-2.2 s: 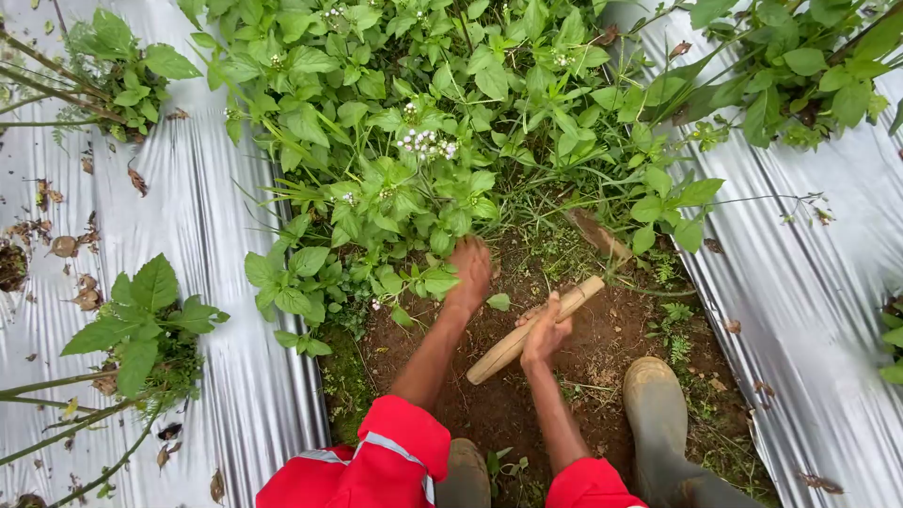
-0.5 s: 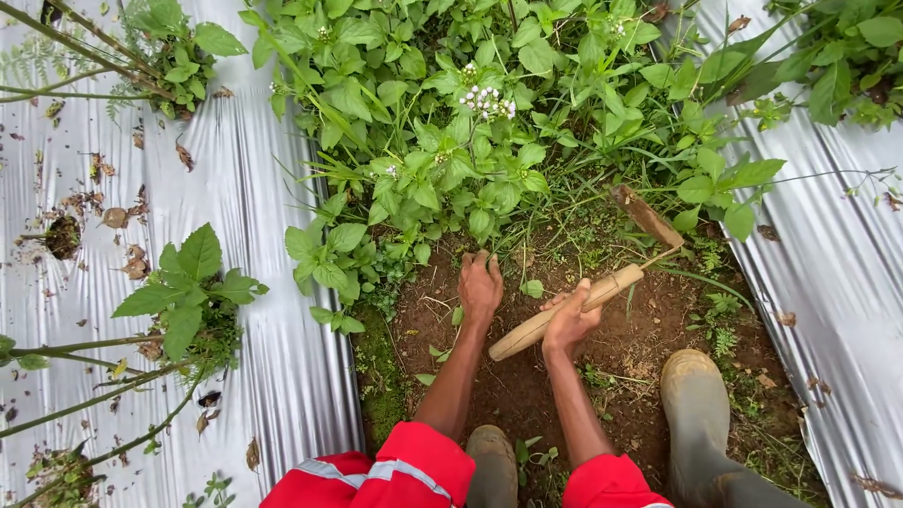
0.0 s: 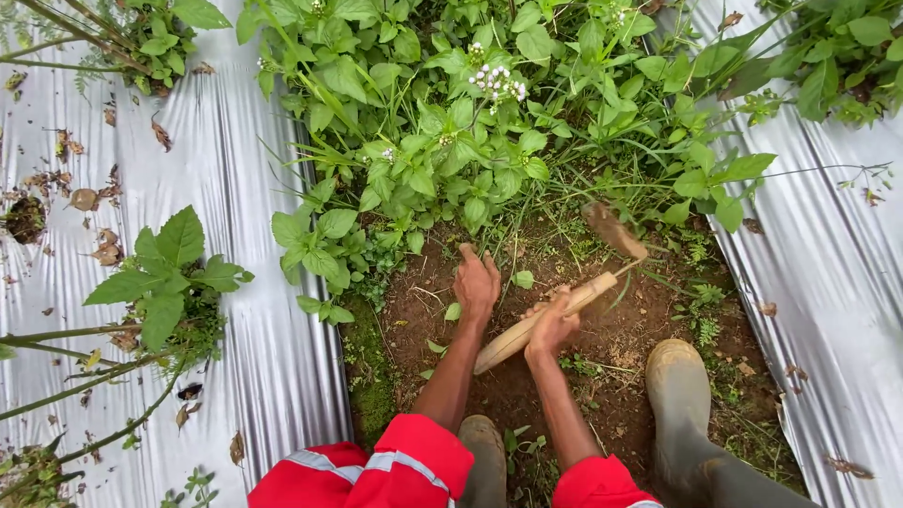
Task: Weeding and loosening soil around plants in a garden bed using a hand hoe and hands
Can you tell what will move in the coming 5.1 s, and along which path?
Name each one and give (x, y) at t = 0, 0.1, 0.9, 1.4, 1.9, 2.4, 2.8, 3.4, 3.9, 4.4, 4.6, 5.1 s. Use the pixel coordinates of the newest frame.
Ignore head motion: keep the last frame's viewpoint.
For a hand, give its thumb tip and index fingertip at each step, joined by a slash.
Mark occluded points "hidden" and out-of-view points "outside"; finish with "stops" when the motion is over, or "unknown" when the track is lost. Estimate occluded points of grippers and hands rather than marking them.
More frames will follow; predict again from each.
hand hoe with wooden handle: (576, 301) (525, 317) (584, 312) (560, 294) (527, 305) (528, 293) (506, 322) (480, 326) (470, 325) (431, 347) (421, 310) (463, 281)
small flowering weed sprig: hidden hidden (433, 305) (432, 297) (402, 327) (415, 351) (389, 348) (362, 366) (423, 379) (410, 409) stops
left hand: (485, 261)/(477, 251) (481, 260)/(469, 252) (491, 287)/(497, 276) (484, 288)/(486, 274) (470, 279)/(459, 257) (469, 284)/(469, 299) (450, 291)/(449, 300) (410, 296)/(407, 309) (420, 266)/(421, 274) (395, 245)/(397, 259) (390, 239)/(395, 253) (382, 272)/(375, 257)
right hand: (567, 288)/(554, 295) (520, 312)/(511, 323) (576, 299)/(564, 306) (555, 282)/(544, 290) (521, 295)/(511, 306) (526, 280)/(515, 289) (502, 314)/(492, 325) (473, 316)/(468, 326) (461, 317)/(455, 334) (423, 333)/(419, 350) (412, 292)/(408, 309) (454, 280)/(452, 296)

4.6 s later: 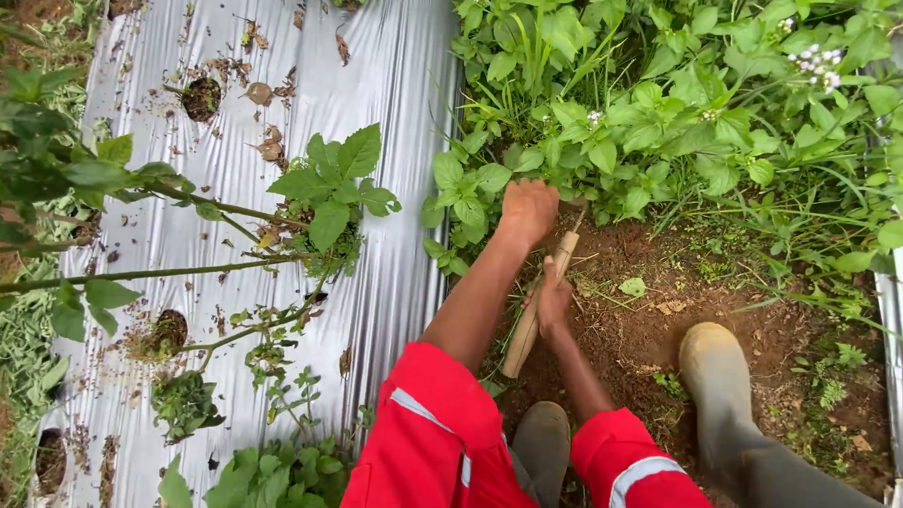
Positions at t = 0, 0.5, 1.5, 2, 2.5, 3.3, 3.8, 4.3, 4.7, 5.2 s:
hand hoe with wooden handle: (550, 279) (599, 263) (599, 232) (603, 221) (569, 287) (556, 312) (549, 312) (574, 284) (552, 253) (556, 258)
broad-leaved weed: (467, 190) (467, 190) (467, 190) (467, 190) (467, 190) (467, 190) (467, 190) (467, 190) (417, 247) (465, 306)
left hand: (542, 200)/(539, 216) (507, 232)/(504, 215) (528, 231)/(534, 235) (534, 231)/(534, 235) (529, 263)/(521, 273) (497, 279)/(487, 260) (512, 304)/(507, 300) (533, 252)/(535, 238) (468, 238)/(459, 221) (484, 260)/(485, 250)
right hand: (548, 259)/(535, 275) (592, 259)/(582, 274) (589, 197)/(584, 221) (594, 213)/(585, 230) (558, 272)/(557, 295) (546, 303)/(548, 325) (539, 303)/(543, 327) (575, 276)/(573, 292) (542, 231)/(542, 242) (548, 241)/(546, 248)

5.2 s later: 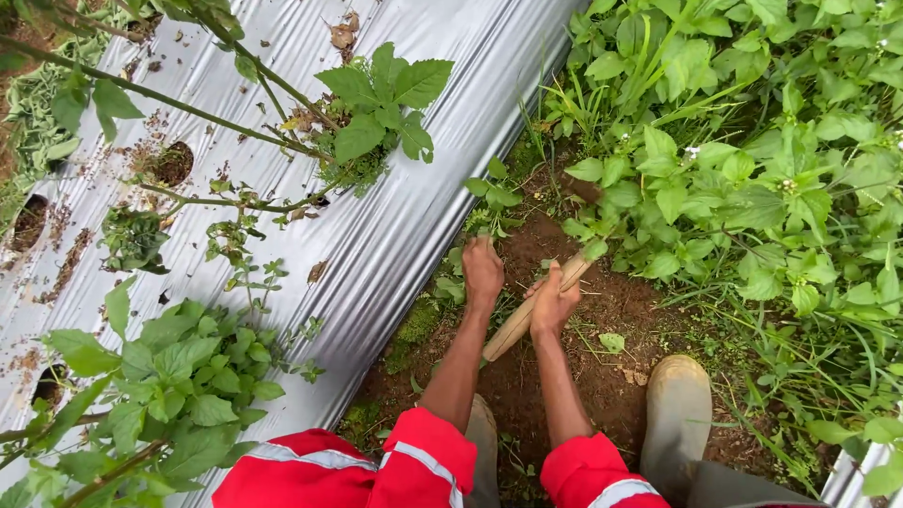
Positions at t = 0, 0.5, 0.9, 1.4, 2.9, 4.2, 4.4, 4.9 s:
hand hoe with wooden handle: (556, 284) (550, 273) (540, 275) (545, 286) (560, 274) (558, 273) (556, 290) (563, 276)
right hand: (557, 264)/(552, 269) (538, 267)/(537, 268) (528, 272)/(530, 274) (534, 282)/(537, 285) (542, 261)/(546, 267) (555, 254)/(545, 264) (552, 276)/(549, 286) (551, 265)/(552, 268)

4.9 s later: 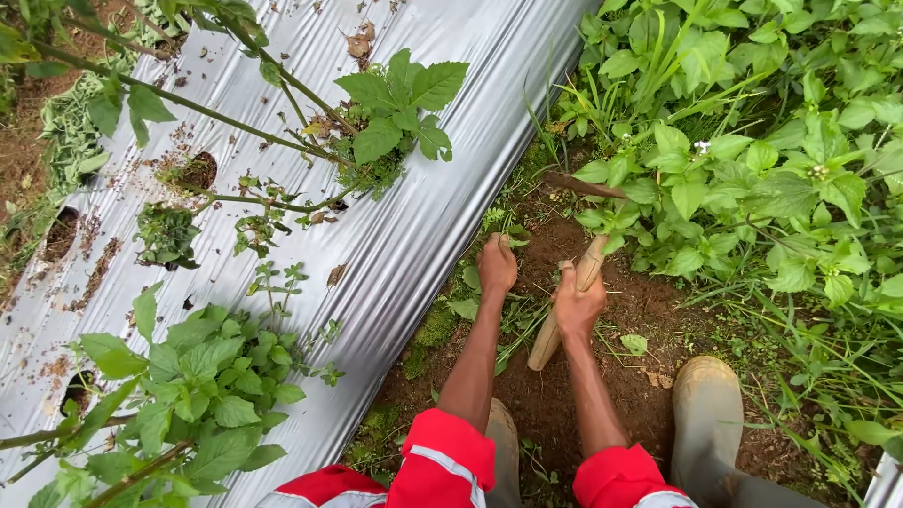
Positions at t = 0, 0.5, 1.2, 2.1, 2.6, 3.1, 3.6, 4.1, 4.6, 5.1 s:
hand hoe with wooden handle: (581, 277) (580, 283) (571, 310) (605, 295) (590, 280) (591, 276) (586, 272) (578, 263) stops
left hand: (505, 240)/(504, 237) (515, 286)/(514, 283) (518, 282)/(514, 257) (537, 319)/(545, 308) (536, 336)/(547, 331) (548, 288)/(536, 263) (507, 202)/(520, 217) (521, 232)/(523, 239) (490, 213)/(499, 238) (486, 233)/(501, 236)
right hand: (568, 266)/(569, 269) (571, 272)/(571, 276) (562, 304)/(561, 318) (592, 285)/(593, 287) (580, 260)/(583, 263) (581, 252)/(582, 257) (573, 249)/(576, 254) (581, 243)/(587, 250) (562, 244)/(569, 253) (563, 248)/(571, 255)

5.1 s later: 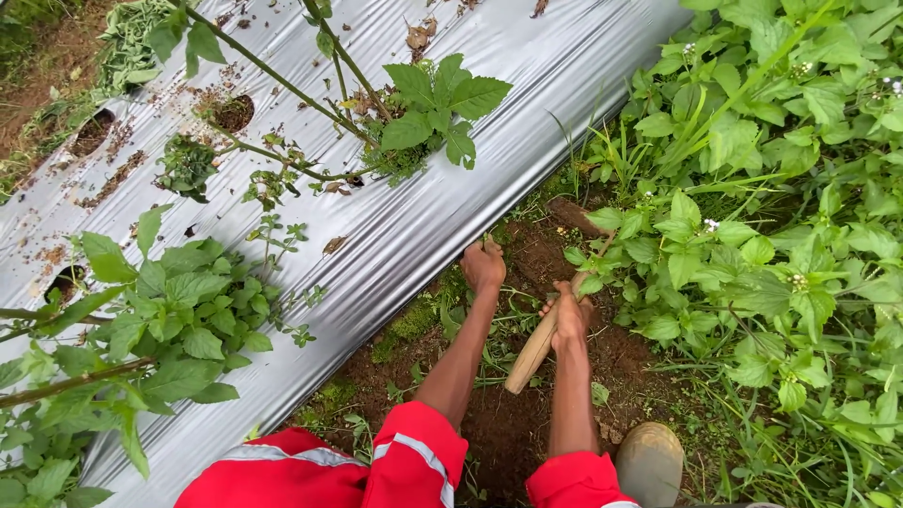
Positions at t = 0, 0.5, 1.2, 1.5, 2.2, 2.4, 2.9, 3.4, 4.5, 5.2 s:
hand hoe with wooden handle: (563, 302) (564, 309) (545, 311) (539, 313) (542, 315) (540, 315) (559, 309) (556, 387) (615, 390) (648, 399)
broad-leaved weed: (451, 313) (451, 313) (451, 313) (470, 335) (447, 360) (447, 360) (447, 360) hidden hidden hidden
tall weed with white flowers: (759, 285) (759, 285) (759, 285) (759, 285) (759, 285) (759, 285) (759, 285) (759, 285) (548, 184) (524, 203)
left hand: (487, 246)/(501, 254) (493, 275)/(489, 282) (494, 312)/(488, 297) (428, 286)/(450, 296) (452, 294)/(455, 299) (511, 322)/(501, 326) (507, 284)/(513, 268) (603, 350)/(600, 351) (609, 282)/(601, 281) (596, 287)/(601, 283)
right hand: (556, 282)/(560, 291) (555, 285)/(556, 292) (535, 287)/(533, 302) (536, 287)/(533, 304) (537, 290)/(535, 306) (536, 289)/(534, 305) (561, 279)/(551, 297) (568, 366)/(559, 377) (613, 376)/(609, 380) (641, 381)/(641, 381)

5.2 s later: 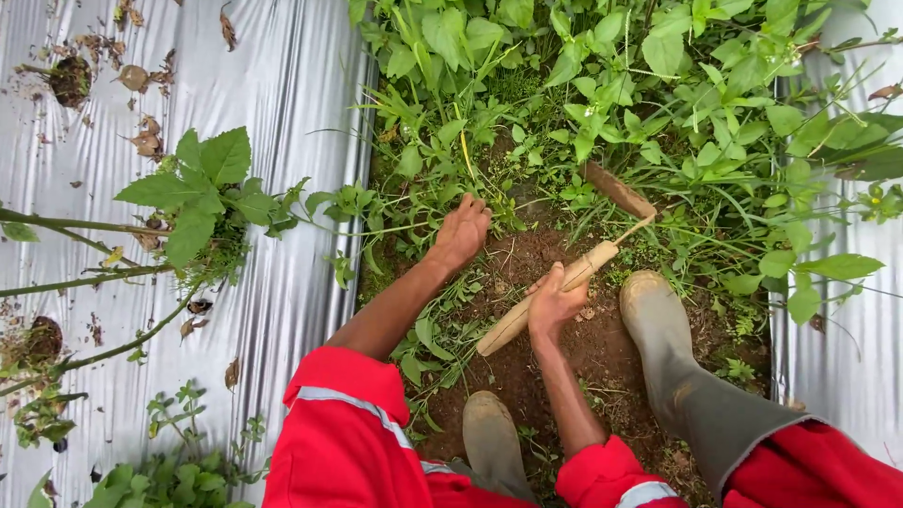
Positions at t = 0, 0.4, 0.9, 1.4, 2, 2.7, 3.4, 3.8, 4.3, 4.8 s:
hand hoe with wooden handle: (576, 275) (579, 286) (565, 296) (555, 279) (562, 281) (599, 269) (539, 298) (535, 298) (553, 289) (591, 269)
tall weed with white flowers: (353, 212) (393, 253) (438, 345) stops
left hand: (478, 221)/(481, 215) (479, 226)/(481, 228) (491, 244)/(486, 246) (487, 238)/(489, 228) (489, 229)/(491, 232) (479, 234)/(489, 228) (489, 230)/(488, 235) (488, 231)/(485, 235) (488, 227)/(480, 227) (490, 229)/(488, 235)
right hand: (561, 267)/(561, 266) (563, 282)/(567, 280) (545, 289)/(549, 289) (542, 279)/(545, 282) (549, 281)/(562, 277) (578, 265)/(582, 262) (529, 295)/(532, 296) (532, 292)/(535, 293) (541, 284)/(543, 284) (577, 266)/(578, 268)

